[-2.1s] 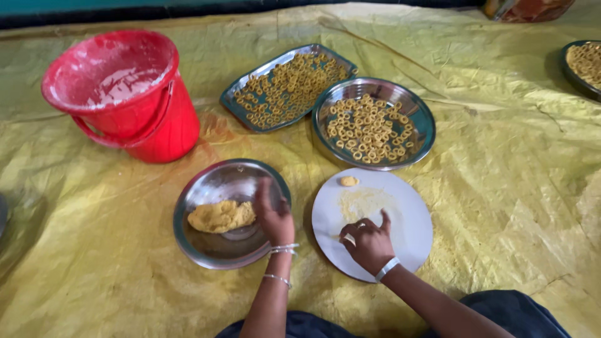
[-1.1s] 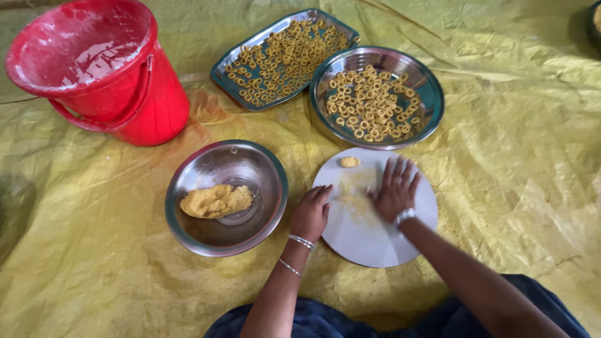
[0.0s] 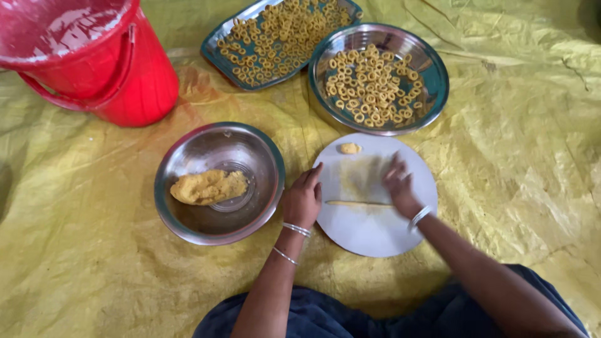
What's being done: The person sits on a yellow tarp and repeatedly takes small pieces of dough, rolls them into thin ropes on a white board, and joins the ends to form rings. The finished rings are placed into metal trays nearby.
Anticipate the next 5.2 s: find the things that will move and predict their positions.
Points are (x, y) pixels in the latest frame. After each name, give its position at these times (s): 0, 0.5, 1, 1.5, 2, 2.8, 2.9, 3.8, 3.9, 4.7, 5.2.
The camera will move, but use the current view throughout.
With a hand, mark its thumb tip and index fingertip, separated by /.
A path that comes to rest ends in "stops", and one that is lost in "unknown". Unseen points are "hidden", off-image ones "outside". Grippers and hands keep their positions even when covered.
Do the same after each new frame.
long yellow dough rope: (359, 203) (357, 179) (362, 211) (364, 203) (361, 192) (362, 211) (364, 197) (360, 192) (365, 200) (356, 202) (354, 197)
left hand: (319, 183)/(320, 162) (316, 184)/(318, 162) (315, 180)/(315, 160) (315, 180)/(314, 160) (314, 181)/(313, 160) (313, 181)/(313, 161) (314, 182)/(314, 162) (314, 182)/(315, 161) (315, 182)/(315, 161) (343, 206)/(337, 200) (332, 197)/(328, 194)
right hand: (376, 179)/(395, 150) (359, 154)/(387, 124) (351, 244)/(360, 202) (339, 244)/(354, 205) (335, 210)/(354, 175) (322, 254)/(339, 213) (324, 223)/(342, 187) (350, 223)/(370, 190) (353, 231)/(375, 196) (357, 187)/(384, 157) (372, 188)/(397, 157)

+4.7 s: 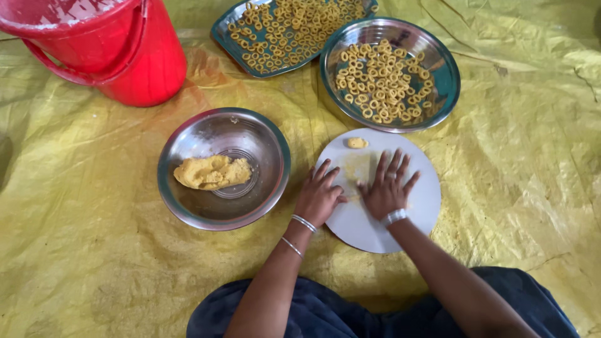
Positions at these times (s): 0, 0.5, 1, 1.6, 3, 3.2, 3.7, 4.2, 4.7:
long yellow dough rope: (357, 198) (355, 193) (362, 197) (362, 193) (360, 193) (362, 195) (367, 192) (365, 185) (367, 191)
left hand: (346, 201)/(339, 195) (335, 192)/(331, 188) (324, 175)/(306, 146) (103, 229)/(41, 261) (323, 219)/(326, 205) (394, 234)/(385, 205) (392, 225)/(385, 198) (376, 198)/(378, 194) (374, 190)/(362, 167)
right hand: (360, 184)/(388, 155) (374, 185)/(401, 156) (404, 209)/(431, 181) (452, 190)/(461, 179) (398, 205)/(396, 196) (392, 204)/(392, 193) (405, 191)/(405, 188) (406, 191)/(403, 184) (412, 196)/(409, 188)

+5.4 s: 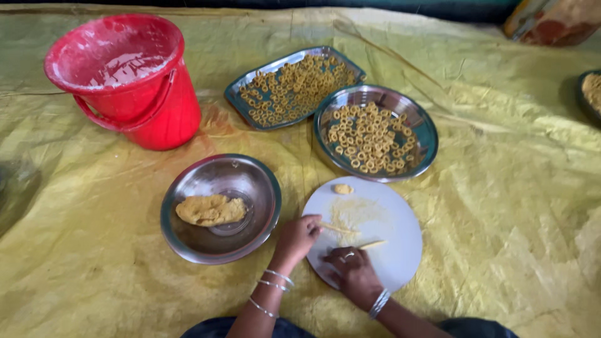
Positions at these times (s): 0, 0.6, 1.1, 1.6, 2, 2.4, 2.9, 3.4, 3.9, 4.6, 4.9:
long yellow dough rope: (338, 229) (354, 203) stops
short dough strand for a ring: (370, 245) (385, 244) (376, 250) (372, 234) (369, 242) hidden hidden hidden (388, 240) (362, 234) (353, 233)
left hand: (325, 229)/(323, 216) (335, 228)/(334, 218) (340, 236)/(339, 227) (332, 226)/(314, 194) (316, 211)/(276, 186) (319, 224)/(318, 207) (331, 235)/(329, 215) (332, 235)/(329, 215) (331, 225)/(322, 198) (361, 247)/(365, 247) (344, 234)/(347, 228)
right hand: (334, 273)/(328, 262) (362, 283)/(367, 245) (348, 296)/(366, 256) (373, 263)/(388, 230) (360, 276)/(378, 241) (353, 262)/(376, 230) (354, 264)/(375, 231) (346, 263)/(364, 228) (346, 265)/(360, 228) (366, 238)/(367, 228) (368, 234)/(368, 228)

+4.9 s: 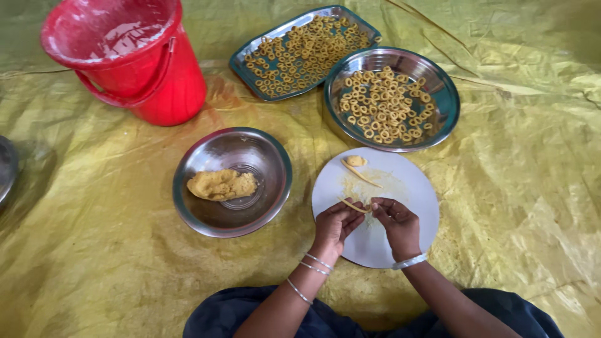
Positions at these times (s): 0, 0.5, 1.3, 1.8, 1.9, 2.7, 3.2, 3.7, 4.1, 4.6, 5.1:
long yellow dough rope: (359, 175) (359, 175) (359, 175) (359, 175) (359, 175) (359, 175) (359, 175) (359, 175) (350, 169) (366, 204) (362, 194)
short dough strand for a ring: (357, 207) (359, 209) (365, 235) (361, 231) (362, 226) (362, 220) (359, 210) (375, 109) hidden hidden hidden
small dough scrap: hidden hidden hidden (375, 214) (382, 212) (383, 215) (382, 214) (382, 214) (379, 209) (401, 207) hidden
left hand: (348, 208)/(351, 201) (353, 205)/(356, 199) (359, 225)/(330, 188) (359, 225)/(354, 203) (357, 221)/(356, 205) (358, 216)/(364, 213) (360, 203)/(360, 206) (380, 119)/(378, 112) (371, 189)/(373, 188) (358, 210)/(365, 200) (332, 220)/(339, 211)
right hand: (373, 207)/(372, 200) (366, 217)/(367, 210) (368, 229)/(361, 218) (378, 216)/(375, 211) (386, 209)/(380, 207) (385, 207)/(381, 211) (384, 205)/(380, 209) (385, 207)/(381, 210) (383, 211)/(379, 208) (399, 206)/(400, 198) (374, 213)/(376, 195)

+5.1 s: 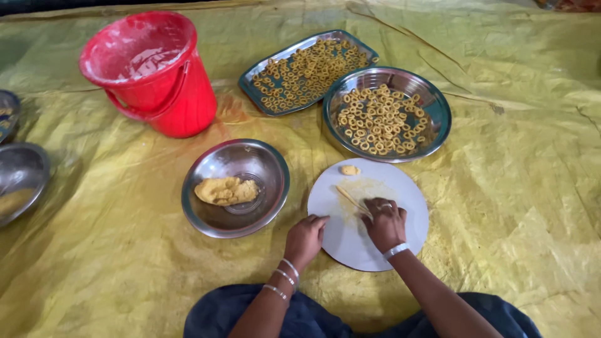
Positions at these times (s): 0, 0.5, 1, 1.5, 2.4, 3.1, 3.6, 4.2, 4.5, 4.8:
long yellow dough rope: (353, 200) (368, 204) (365, 216) hidden hidden hidden hidden hidden (365, 253) (377, 196)
left hand: (323, 224)/(329, 216) (311, 207)/(316, 195) (310, 204)/(316, 191) (313, 207)/(318, 196) (328, 235)/(311, 194) (322, 252)/(314, 197) (322, 250)/(312, 196) (323, 252)/(315, 198) (320, 199)/(305, 168) (313, 196)/(307, 168)
right hand: (364, 218)/(365, 200) (373, 193)/(373, 185) (362, 223)/(364, 204) (349, 235)/(362, 215) (356, 177)/(388, 155) (346, 215)/(365, 187) (365, 180)/(392, 159) (364, 193)/(395, 173) (323, 268)/(338, 234) (377, 191)/(408, 171)

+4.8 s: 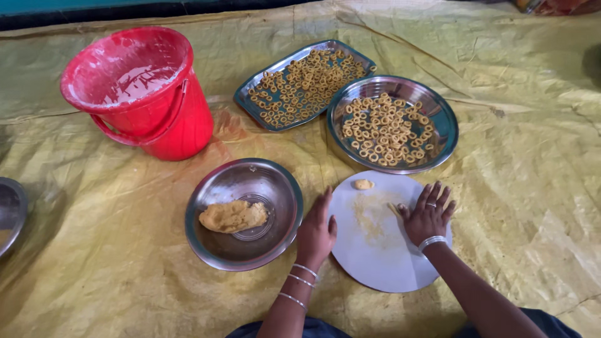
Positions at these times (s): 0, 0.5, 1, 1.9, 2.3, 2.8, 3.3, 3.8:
long yellow dough rope: (394, 210) hidden hidden (374, 235) (405, 235) (397, 245) (398, 232) (385, 226)
left hand: (334, 217)/(328, 187) (334, 221)/(326, 189) (334, 222)/(328, 192) (323, 215)/(304, 182) (271, 195)/(221, 192) (290, 202)/(247, 186) (293, 204)/(257, 183) (295, 207)/(267, 180)
right hand: (395, 206)/(427, 184) (375, 235)/(391, 205) (356, 272)/(367, 235) (399, 248)/(398, 245) (374, 256)/(384, 224) (351, 278)/(370, 239) (351, 246)/(369, 214) (365, 246)/(378, 213)

